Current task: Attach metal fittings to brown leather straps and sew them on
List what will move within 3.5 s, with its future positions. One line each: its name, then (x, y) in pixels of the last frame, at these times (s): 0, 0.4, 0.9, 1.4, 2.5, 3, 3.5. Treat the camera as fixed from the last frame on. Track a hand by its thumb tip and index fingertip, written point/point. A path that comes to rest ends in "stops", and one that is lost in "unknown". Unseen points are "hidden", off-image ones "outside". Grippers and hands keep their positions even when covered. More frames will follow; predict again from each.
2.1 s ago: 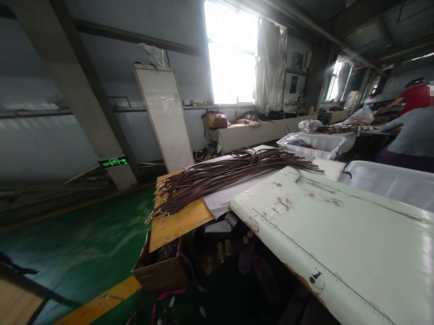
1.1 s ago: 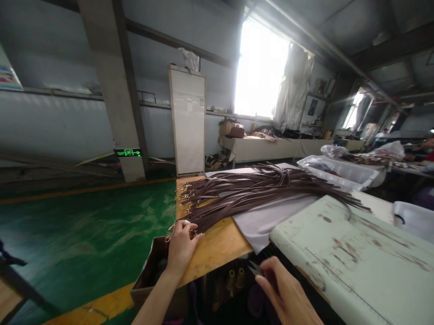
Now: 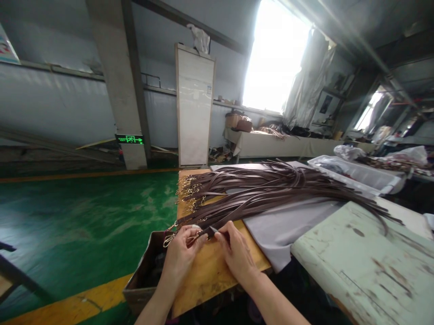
small metal thread snips: (216, 232) (211, 232) (209, 232) (210, 235) (244, 257) (242, 259) (241, 261)
left hand: (207, 234)/(204, 234) (200, 231)/(206, 238) (202, 232)/(204, 244) (201, 233)/(204, 243) (199, 237)/(201, 239) (193, 230)/(189, 224) (201, 233)/(200, 231)
right hand: (218, 235)/(220, 238) (212, 236)/(215, 240) (213, 235)/(216, 239) (214, 235)/(217, 240) (231, 260)/(250, 273) unknown

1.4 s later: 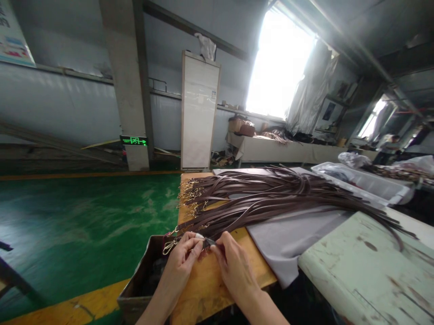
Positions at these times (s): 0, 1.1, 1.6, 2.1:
small metal thread snips: (212, 243) (249, 270) (247, 272) (246, 274)
left hand: (204, 241)/(206, 252) (201, 245)/(203, 247) (195, 237)/(191, 230) (203, 241)/(202, 239)
right hand: (217, 243)/(220, 249) (235, 272)/(255, 288) unknown

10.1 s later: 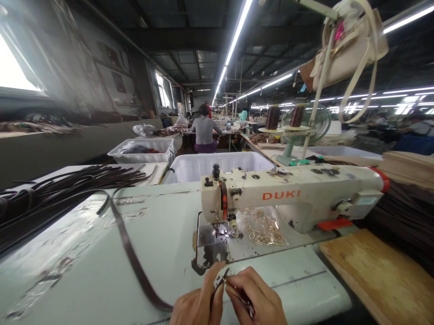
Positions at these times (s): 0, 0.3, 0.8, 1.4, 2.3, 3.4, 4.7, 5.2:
small metal thread snips: (243, 301) (247, 294) (244, 296) (243, 310) (225, 247) hidden hidden hidden
brown leather strap with metal clasp: (134, 262) (141, 254) (123, 271) (112, 278) (105, 246) (117, 232) (153, 219) (129, 219)
left hand: (220, 286)/(225, 264) (215, 311)/(227, 305) (211, 303)/(223, 316) (205, 300)/(217, 294) (211, 249)/(211, 252) (211, 243)/(217, 241) unknown
right hand: (230, 289)/(225, 291) (230, 298)/(230, 308) (223, 293)/(231, 312) (228, 300)/(220, 300) (220, 252)/(224, 258) (227, 247)/(220, 246) (222, 247)/(221, 244) (227, 244)/(222, 243)

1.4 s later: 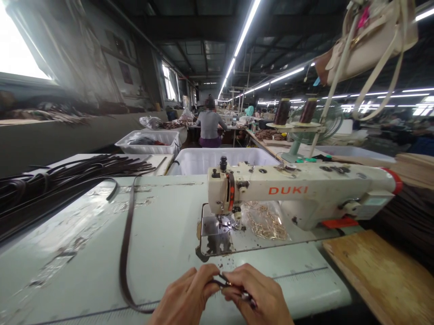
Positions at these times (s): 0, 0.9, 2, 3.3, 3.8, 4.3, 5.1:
small metal thread snips: (245, 296) (228, 238) hidden hidden hidden hidden hidden
brown leather strap with metal clasp: (124, 257) (116, 229) (127, 216) (160, 207) (137, 205) (136, 206) (140, 206)
left hand: (210, 284)/(221, 280) (214, 239)/(215, 242) (215, 233)/(221, 232) unknown
right hand: (232, 286)/(224, 286) (223, 243)/(227, 248) (230, 239)/(224, 237) (225, 238)/(224, 236) (230, 236)/(225, 235) (232, 241)/(226, 236) (229, 232)/(225, 228)

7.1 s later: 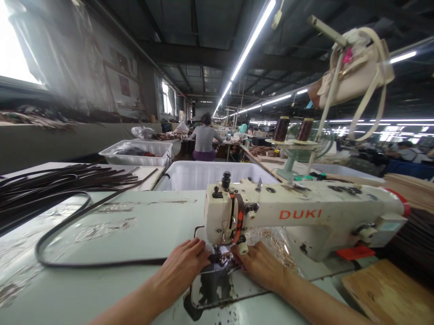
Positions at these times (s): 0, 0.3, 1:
brown leather strap with metal clasp: (45, 263) (64, 284) (107, 273)

